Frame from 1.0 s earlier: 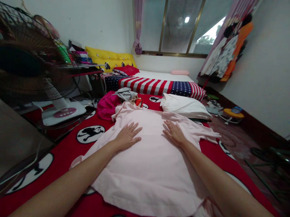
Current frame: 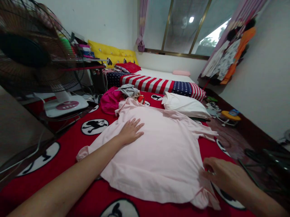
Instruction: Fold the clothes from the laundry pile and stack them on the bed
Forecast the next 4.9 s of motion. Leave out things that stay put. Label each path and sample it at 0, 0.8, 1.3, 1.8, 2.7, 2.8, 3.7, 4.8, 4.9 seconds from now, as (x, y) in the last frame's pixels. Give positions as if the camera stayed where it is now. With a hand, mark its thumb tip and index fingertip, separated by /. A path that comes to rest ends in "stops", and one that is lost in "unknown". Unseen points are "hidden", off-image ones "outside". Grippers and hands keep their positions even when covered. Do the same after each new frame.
light pink T-shirt with panda print: (155, 148) (144, 148) (145, 147) (149, 150) (152, 149) (154, 148) (166, 147) stops
left hand: (143, 133)/(144, 124) (119, 105)/(117, 105) (125, 94)/(126, 93) (130, 121)/(131, 118) (90, 156)/(88, 154) (92, 154)/(89, 153) (148, 167)/(145, 173) (148, 133)/(148, 124) (148, 133)/(148, 123)
right hand: (201, 171)/(205, 172) (156, 133)/(154, 133) (156, 133)/(154, 133) unknown

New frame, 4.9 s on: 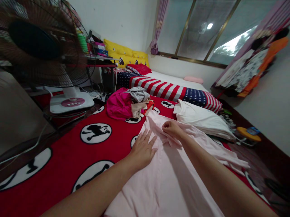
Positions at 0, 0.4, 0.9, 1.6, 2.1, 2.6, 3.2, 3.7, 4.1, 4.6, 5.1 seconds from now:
light pink T-shirt with panda print: (170, 163) (169, 162) (167, 161) (174, 163) (173, 165) (173, 170) (180, 183) (184, 189) (185, 195) (191, 206) (185, 190)
left hand: (157, 149)/(157, 137) (158, 149)/(158, 135) (158, 150)/(157, 133) (157, 149)/(157, 134) (157, 149)/(157, 135) (156, 149)/(157, 136) (141, 159)/(139, 158) outside/(114, 208) (103, 214)/outside outside outside
right hand: (164, 129)/(163, 130) (168, 119)/(167, 117) (155, 114)/(155, 114) (180, 133)/(183, 135) (176, 142)/(177, 140) (188, 151)/(184, 150) outside (162, 204)/(159, 205) outside/(167, 215) outside/(163, 202) (167, 197)/(169, 190)

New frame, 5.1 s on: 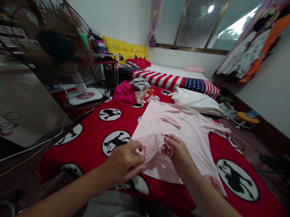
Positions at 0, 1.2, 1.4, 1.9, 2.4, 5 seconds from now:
light pink T-shirt with panda print: (174, 134) (175, 135) (175, 134) (175, 138) (175, 139) (168, 140)
left hand: (143, 163)/(142, 163) (136, 158)/(138, 158) (135, 163)/(142, 157) (137, 148)/(139, 146) (135, 173)/(145, 176) (165, 120)/(163, 112)
right hand: (163, 137)/(165, 138) (168, 139)/(171, 138) (168, 138)/(171, 137) (154, 175)/(148, 173) (164, 152)/(160, 138) (195, 99)/(197, 98)

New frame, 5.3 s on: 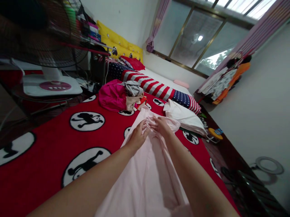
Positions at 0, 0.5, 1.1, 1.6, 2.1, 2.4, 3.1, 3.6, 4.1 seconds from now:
light pink T-shirt with panda print: (149, 158) (151, 163) (151, 162) (150, 164) (147, 161) (143, 158) (147, 158) (147, 161) (148, 164)
left hand: (150, 129)/(147, 120) (149, 133)/(152, 125) (153, 137)/(157, 134) (150, 124)/(147, 115) (152, 115)/(152, 113) (145, 113)/(144, 111) (144, 208)/(148, 213) outside outside
right hand: (153, 117)/(157, 116) (177, 145)/(176, 143) (197, 200)/(198, 207) (206, 212)/(202, 206) outside/(166, 204) outside/(131, 210) outside outside outside

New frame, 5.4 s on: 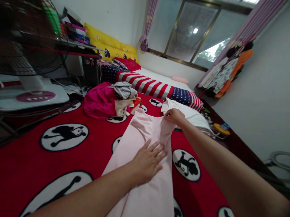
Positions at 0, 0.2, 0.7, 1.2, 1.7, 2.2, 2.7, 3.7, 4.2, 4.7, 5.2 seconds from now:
light pink T-shirt with panda print: (144, 160) (144, 160) (145, 162) (146, 159) (146, 161) (145, 162) (144, 161) (139, 180) (139, 183) (143, 178) (148, 172)
left hand: (165, 166)/(168, 153) (165, 167)/(168, 154) (165, 167)/(169, 151) (165, 167)/(167, 153) (165, 166)/(166, 154) (164, 166)/(167, 154) (165, 167)/(171, 156) (147, 151)/(153, 147) outside unknown
right hand: (166, 117)/(165, 117) (162, 116)/(161, 116) (153, 117)/(152, 116) (147, 113)/(146, 113) (144, 113)/(142, 108) (141, 123)/(139, 121) (171, 122)/(171, 122) (174, 196)/(163, 189) outside unknown

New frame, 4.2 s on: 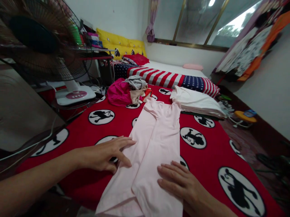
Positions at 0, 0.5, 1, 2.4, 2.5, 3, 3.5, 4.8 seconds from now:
light pink T-shirt with panda print: (153, 145) (156, 141) (159, 136) (158, 136) (158, 136) (158, 136) (158, 136) (175, 131)

